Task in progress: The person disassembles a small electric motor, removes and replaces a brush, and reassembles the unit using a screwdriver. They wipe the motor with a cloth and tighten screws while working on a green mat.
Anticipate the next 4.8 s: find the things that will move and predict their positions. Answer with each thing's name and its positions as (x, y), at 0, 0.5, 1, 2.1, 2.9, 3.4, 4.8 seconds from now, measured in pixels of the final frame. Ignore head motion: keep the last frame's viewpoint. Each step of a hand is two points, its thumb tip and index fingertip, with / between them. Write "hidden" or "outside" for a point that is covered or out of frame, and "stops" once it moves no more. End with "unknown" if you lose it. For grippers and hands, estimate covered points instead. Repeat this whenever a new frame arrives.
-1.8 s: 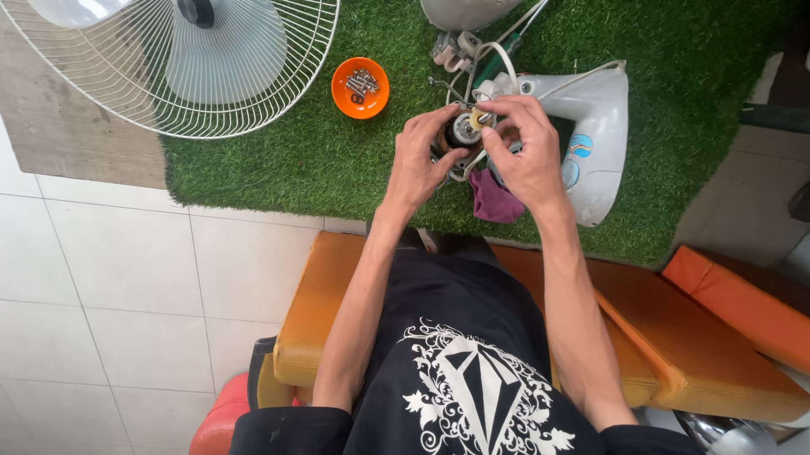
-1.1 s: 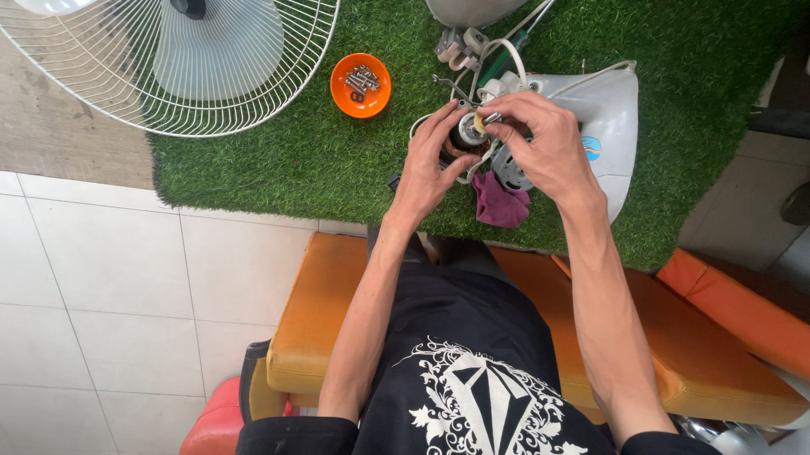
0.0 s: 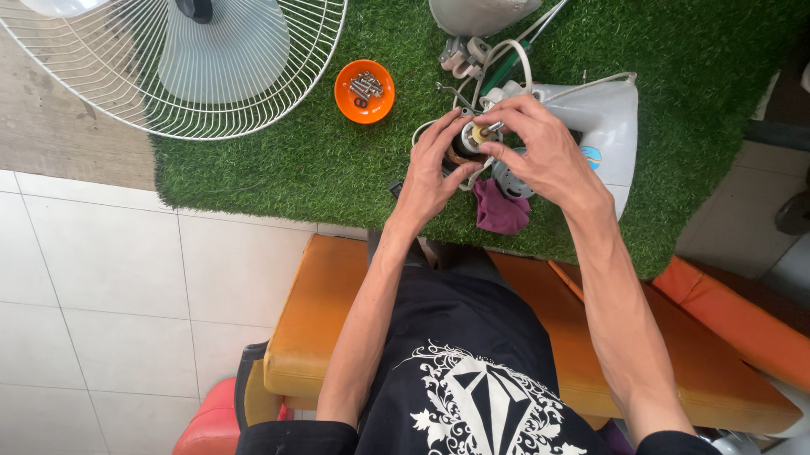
small electric fan motor with shaft: (467, 142) (467, 141) (468, 140) (465, 139) (471, 135) (478, 149) (519, 175)
yellowish plastic shaft spacer: (478, 133) (481, 135) (521, 115) (474, 133) (478, 128) (491, 146) (555, 184)
left hand: (481, 169)/(469, 117) (476, 167)/(466, 116) (476, 167)/(464, 114) (479, 165)/(467, 113) (480, 167)/(467, 113) (478, 172)/(474, 122) (361, 115)/(347, 93)
right hand: (479, 149)/(478, 119) (473, 148)/(479, 119) (501, 126)/(526, 95) (476, 138)/(479, 120) (474, 137)/(485, 122) (478, 149)/(491, 138) (530, 188)/(558, 190)

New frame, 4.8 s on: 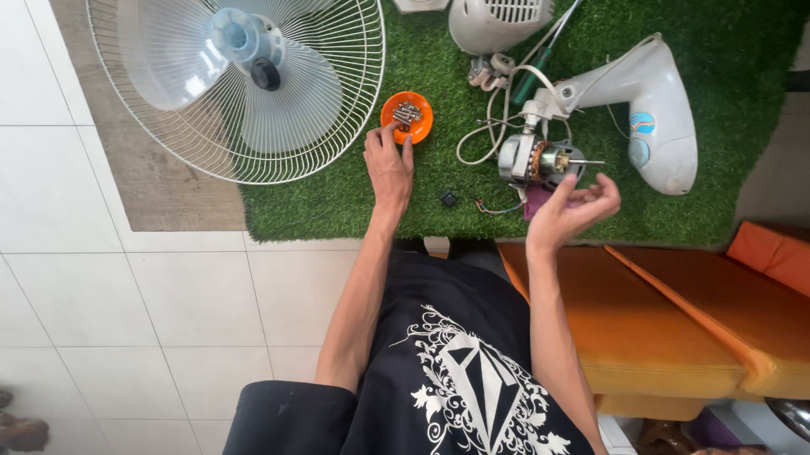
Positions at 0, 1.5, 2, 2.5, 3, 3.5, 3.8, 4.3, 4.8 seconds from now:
small electric fan motor with shaft: (533, 161) (533, 161) (533, 161) (533, 161) (533, 161) (533, 161) (533, 161) (475, 164) (473, 165)
yellowish plastic shaft spacer: (561, 162) (561, 162) (561, 162) (561, 162) (561, 162) (561, 162) (561, 162) (523, 165) (491, 168)
small dark washers: (402, 128) (417, 132) (421, 136) (420, 134) (432, 139) (457, 162) (489, 174) (534, 168) (522, 166)
left hand: (409, 139)/(396, 123) (420, 138)/(414, 133) (421, 141)/(412, 136) (416, 138)/(410, 133) (428, 147)/(435, 144) (453, 165)/(462, 167) (484, 177)/(485, 176) (496, 190)/(499, 149) (494, 187)/(495, 152)
right hand: (572, 177)/(601, 175) (427, 146)/(428, 139) (429, 141)/(431, 138) (430, 139)/(423, 137) (439, 151)/(438, 135) (463, 172)/(466, 156) (492, 187)/(494, 169) (531, 177)/(538, 164) (518, 177)/(523, 161)

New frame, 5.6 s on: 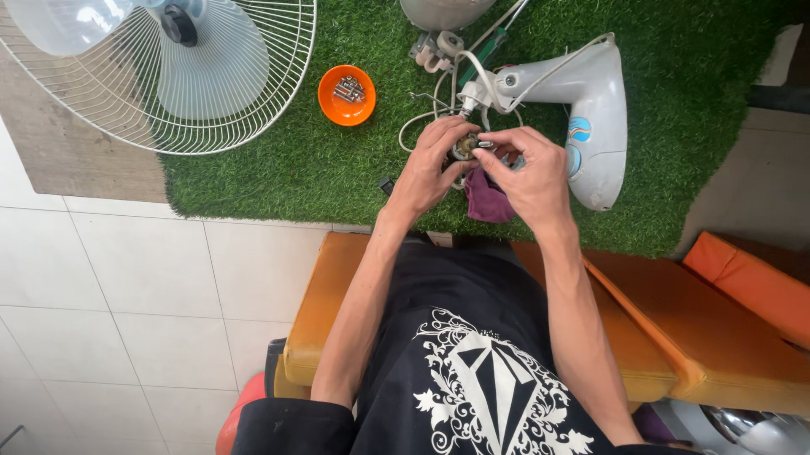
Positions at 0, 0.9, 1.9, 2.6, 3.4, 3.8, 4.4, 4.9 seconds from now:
right hand: (477, 154)/(482, 134) (482, 149)/(487, 139) (478, 151)/(483, 130) (472, 141)/(485, 145) (467, 141)/(489, 146) (478, 148)/(483, 132) (470, 148)/(479, 141) (467, 148)/(480, 140)

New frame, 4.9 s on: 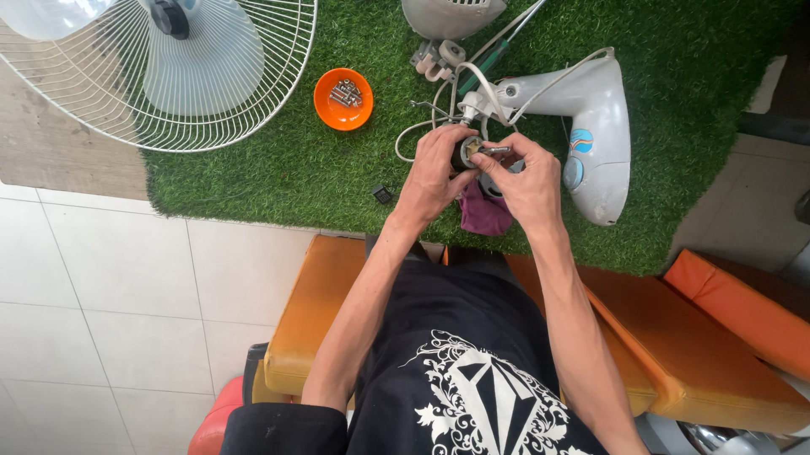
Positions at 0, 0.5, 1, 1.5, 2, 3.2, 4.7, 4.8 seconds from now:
left hand: (477, 175)/(470, 133) (470, 176)/(467, 134) (470, 174)/(475, 145) (472, 172)/(461, 119) (473, 172)/(461, 125) (469, 173)/(459, 124) (470, 177)/(468, 138) (469, 178)/(466, 143)
right hand: (474, 157)/(487, 150) (467, 156)/(481, 153) (491, 156)/(491, 157) (476, 168)/(481, 142) (476, 158)/(487, 143) (473, 157)/(490, 144) (489, 136)/(495, 164) (490, 144)/(491, 166)

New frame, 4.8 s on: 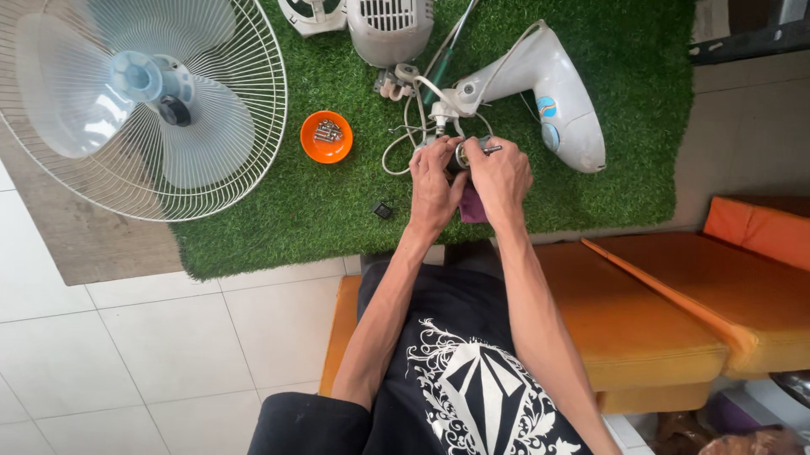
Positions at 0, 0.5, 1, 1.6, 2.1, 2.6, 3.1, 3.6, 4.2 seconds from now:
left hand: (465, 175)/(450, 143) (463, 174)/(443, 137) (465, 175)/(462, 142) (462, 172)/(458, 135) (464, 172)/(465, 135) (464, 174)/(454, 131) (460, 174)/(456, 138) (464, 173)/(459, 152) (465, 174)/(460, 139)
right hand: (473, 140)/(482, 160) (463, 172)/(470, 144) (466, 153)/(479, 153) (466, 169)/(480, 160) (474, 163)/(480, 162) (474, 165)/(478, 156) (467, 167)/(481, 153) (471, 165)/(476, 145) (478, 168)/(479, 160)

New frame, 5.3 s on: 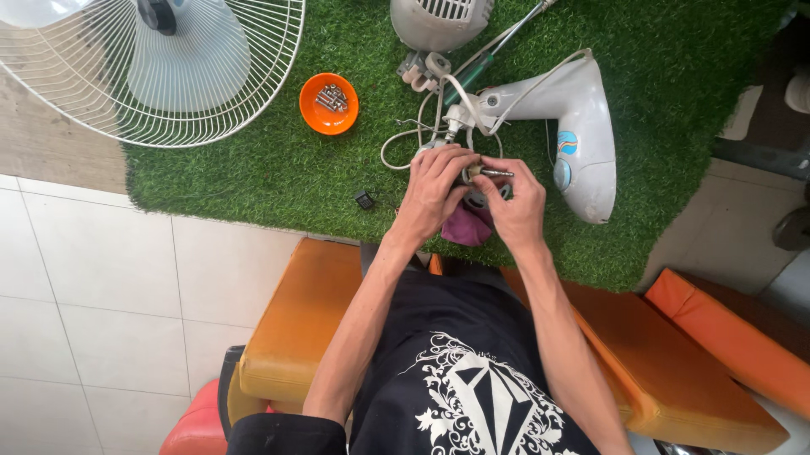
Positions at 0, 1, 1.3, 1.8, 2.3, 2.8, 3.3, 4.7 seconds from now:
small electric fan motor with shaft: (459, 171) (456, 163) (459, 162) (461, 160) (463, 158) (464, 156) (463, 153) (469, 158)
purple cloth: (466, 226) (458, 220) (494, 201) (492, 203) (498, 177) (499, 160) (476, 184) (535, 264)
round gray metal motor cover: (485, 192) (485, 192) (485, 192) (485, 192) (485, 192) (485, 192) (485, 192) (547, 195)
left hand: (466, 192)/(474, 154) (462, 184)/(462, 142) (462, 186)/(465, 143) (467, 183)/(466, 139) (471, 181)/(468, 137) (474, 182)/(464, 127) (467, 175)/(471, 128) (478, 180)/(478, 141)
right hand: (474, 177)/(485, 161) (446, 240)/(467, 210) (495, 207)/(508, 183) (490, 198)/(502, 185) (511, 176)/(500, 158) (504, 145)/(497, 145) (473, 175)/(483, 157) (518, 213)/(574, 164)

